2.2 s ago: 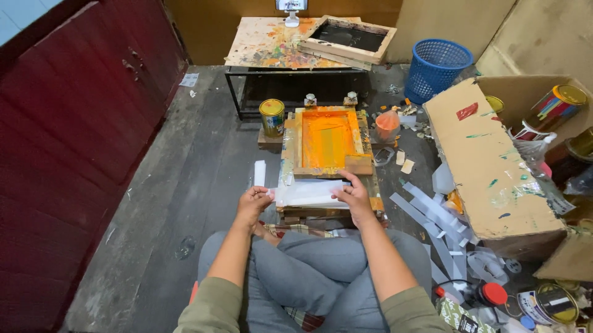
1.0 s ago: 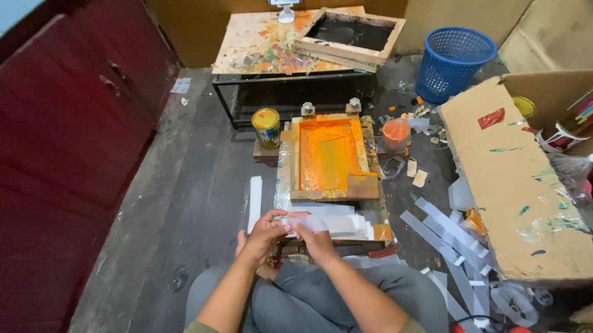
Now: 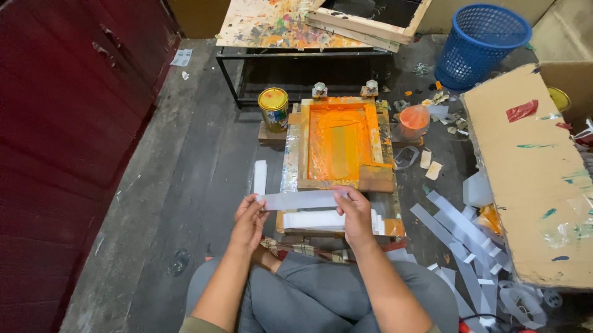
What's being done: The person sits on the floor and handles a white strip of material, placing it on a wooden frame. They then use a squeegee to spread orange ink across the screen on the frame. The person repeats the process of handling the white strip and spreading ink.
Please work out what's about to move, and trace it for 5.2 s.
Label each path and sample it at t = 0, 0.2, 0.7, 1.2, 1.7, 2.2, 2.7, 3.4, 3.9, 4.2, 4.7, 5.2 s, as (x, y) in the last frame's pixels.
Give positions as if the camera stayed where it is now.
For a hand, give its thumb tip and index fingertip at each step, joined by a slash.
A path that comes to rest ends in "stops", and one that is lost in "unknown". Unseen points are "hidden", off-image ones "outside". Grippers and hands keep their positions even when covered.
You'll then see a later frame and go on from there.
translucent white strip: (299, 200) (295, 199) (278, 206) (266, 212) (284, 206) (299, 200) (305, 198) (323, 199) (300, 201) (298, 200) (306, 192) (323, 199)
wooden printing screen with orange ink: (340, 143) (340, 143) (340, 143) (340, 143) (340, 143) (340, 143) (340, 143) (340, 143) (338, 139) (340, 139) (344, 125) (338, 119)
wooden squeegee: (376, 178) (376, 178) (376, 178) (376, 178) (376, 178) (376, 178) (376, 178) (376, 178) (379, 166) (381, 159) (384, 145) (381, 135)
left hand: (264, 200)/(258, 196) (260, 199)/(254, 196) (279, 206)/(286, 205) (283, 205)/(290, 198) (270, 200)/(275, 194) (260, 197)/(261, 191) (269, 200)/(268, 196) (307, 235)/(312, 224) (295, 219)/(297, 208) (291, 223)/(292, 211) (298, 227)/(301, 215) (316, 224)/(317, 216)
right hand: (336, 194)/(331, 186) (335, 194)/(330, 186) (320, 204)/(311, 194) (305, 217)/(296, 203) (323, 205)/(315, 192) (335, 198)/(328, 187) (338, 194)/(335, 181) (338, 164)/(337, 151) (347, 187)/(345, 152) (349, 188)/(348, 157) (351, 164)/(360, 146) (345, 153)/(361, 133)

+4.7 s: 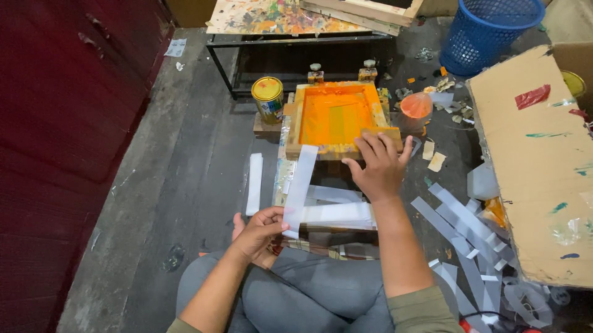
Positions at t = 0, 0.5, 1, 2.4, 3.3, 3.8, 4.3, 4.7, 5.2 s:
translucent white strip: (298, 190) (317, 196) (327, 167) hidden hidden hidden hidden hidden hidden
wooden printing screen with orange ink: (339, 118) (336, 111) (336, 113) (334, 135) (331, 131) stops
wooden squeegee: (382, 139) (380, 127) (380, 126) hidden (355, 162) (333, 150) (335, 172) (330, 167) (332, 143)
left hand: (290, 226)/(293, 213) (309, 222)/(311, 214) (325, 177)/(318, 177) (284, 206)/(280, 192) (300, 197)/(291, 177) (303, 200)/(298, 180) (296, 209)/(290, 192) (296, 198)/(290, 182) (302, 191)/(297, 177)
right hand: (346, 159)/(355, 140) (340, 148)/(355, 126) (340, 147)/(354, 126) (344, 184)/(351, 154) (356, 167)/(351, 151) (335, 163)/(331, 154) (333, 183)/(330, 163) (332, 174)/(327, 160) (333, 148)/(328, 136)

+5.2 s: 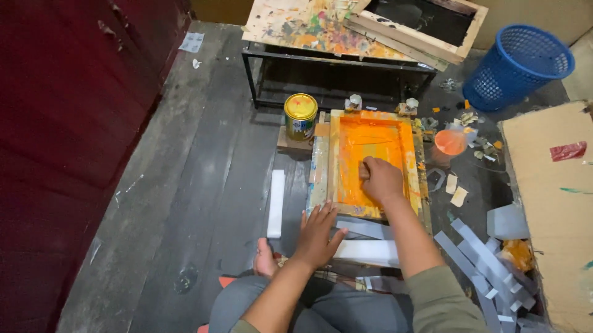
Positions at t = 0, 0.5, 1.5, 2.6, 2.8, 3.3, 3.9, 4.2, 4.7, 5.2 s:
wooden squeegee: (368, 171) (374, 200) (378, 164) (375, 203) (376, 199) (377, 162) (376, 203) (374, 202) (373, 162) (377, 202)
left hand: (346, 229)/(337, 209) (344, 243)/(333, 220) (347, 233)/(337, 212) (350, 243)/(338, 217) (350, 237)/(338, 212) (357, 229)/(344, 203) (353, 243)/(341, 217) (351, 240)/(340, 214) (355, 229)/(344, 205) (352, 235)/(340, 210)
right hand: (369, 178)/(364, 164) (377, 213)/(368, 197) (389, 171)/(377, 163) (380, 215)/(371, 193) (384, 207)/(371, 196) (381, 170)/(376, 160) (377, 220)/(373, 194) (378, 216)/(371, 193) (382, 172)/(373, 160) (381, 214)/(373, 204)

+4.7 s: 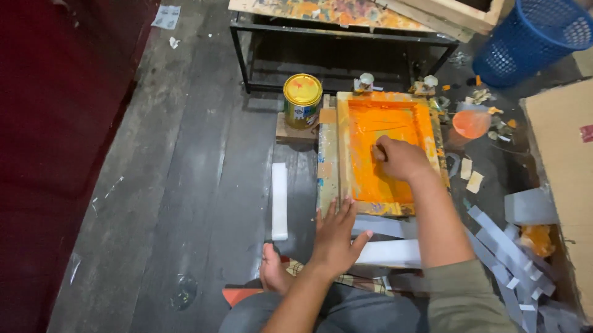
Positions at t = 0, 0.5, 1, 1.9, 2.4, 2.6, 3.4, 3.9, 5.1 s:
wooden squeegee: (381, 153) (388, 197) (385, 205) (382, 170) (386, 201) (386, 199) (380, 165) (388, 208) (380, 169)
left hand: (369, 232)/(353, 204) (365, 238)/(349, 210) (365, 245)/(348, 215) (368, 233)/(352, 203) (367, 252)/(350, 221) (369, 246)/(352, 217) (373, 236)/(357, 206) (370, 250)/(353, 218) (375, 239)/(359, 208)
right hand: (391, 164)/(380, 150) (393, 210)/(384, 200) (389, 222)/(381, 191) (385, 182)/(377, 163) (390, 221)/(380, 188) (399, 216)/(381, 190) (383, 178)/(377, 161) (389, 232)/(384, 192) (382, 180)/(374, 162)

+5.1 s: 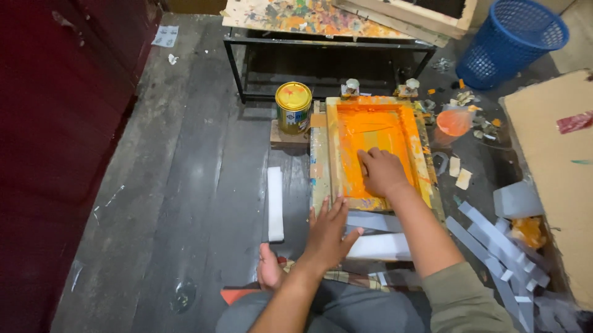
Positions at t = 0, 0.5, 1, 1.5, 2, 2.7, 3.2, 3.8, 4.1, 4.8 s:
wooden squeegee: (367, 165) (377, 194) (386, 175) (367, 158) (377, 195) (368, 143) (375, 186) (379, 196) (379, 168) (382, 195)
right hand: (369, 174)/(361, 158) (383, 214)/(371, 181) (402, 188)/(375, 164) (370, 169)/(359, 147) (382, 209)/(370, 181) (374, 147)/(365, 143) (379, 197)/(372, 191) (389, 211)/(373, 186) (392, 175)/(372, 172) (390, 204)/(381, 204)

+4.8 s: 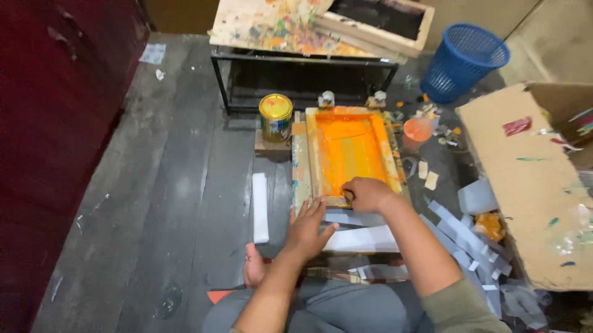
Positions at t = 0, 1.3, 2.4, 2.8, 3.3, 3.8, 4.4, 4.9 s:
translucent white strip: hidden hidden hidden (348, 198) (363, 237) (353, 228) (340, 208) (340, 209)
wooden printing screen with orange ink: (350, 155) (350, 155) (355, 143) (354, 146) (350, 152) stops
wooden squeegee: (351, 193) (382, 192) (393, 168) (393, 170) (381, 186) stops
left hand: (337, 226)/(324, 203) (321, 222)/(316, 216) (357, 208)/(355, 198) (347, 214)/(347, 212) (326, 260)/(327, 244) (311, 231)/(307, 220) (301, 216)/(297, 206) (296, 217)/(301, 213)
right hand: (358, 201)/(351, 201) (373, 210)/(374, 179) (377, 187)/(397, 165) (378, 190)/(396, 167) (371, 203)/(376, 175) (432, 204)/(376, 207) (374, 201)/(370, 194) (375, 213)/(363, 210)

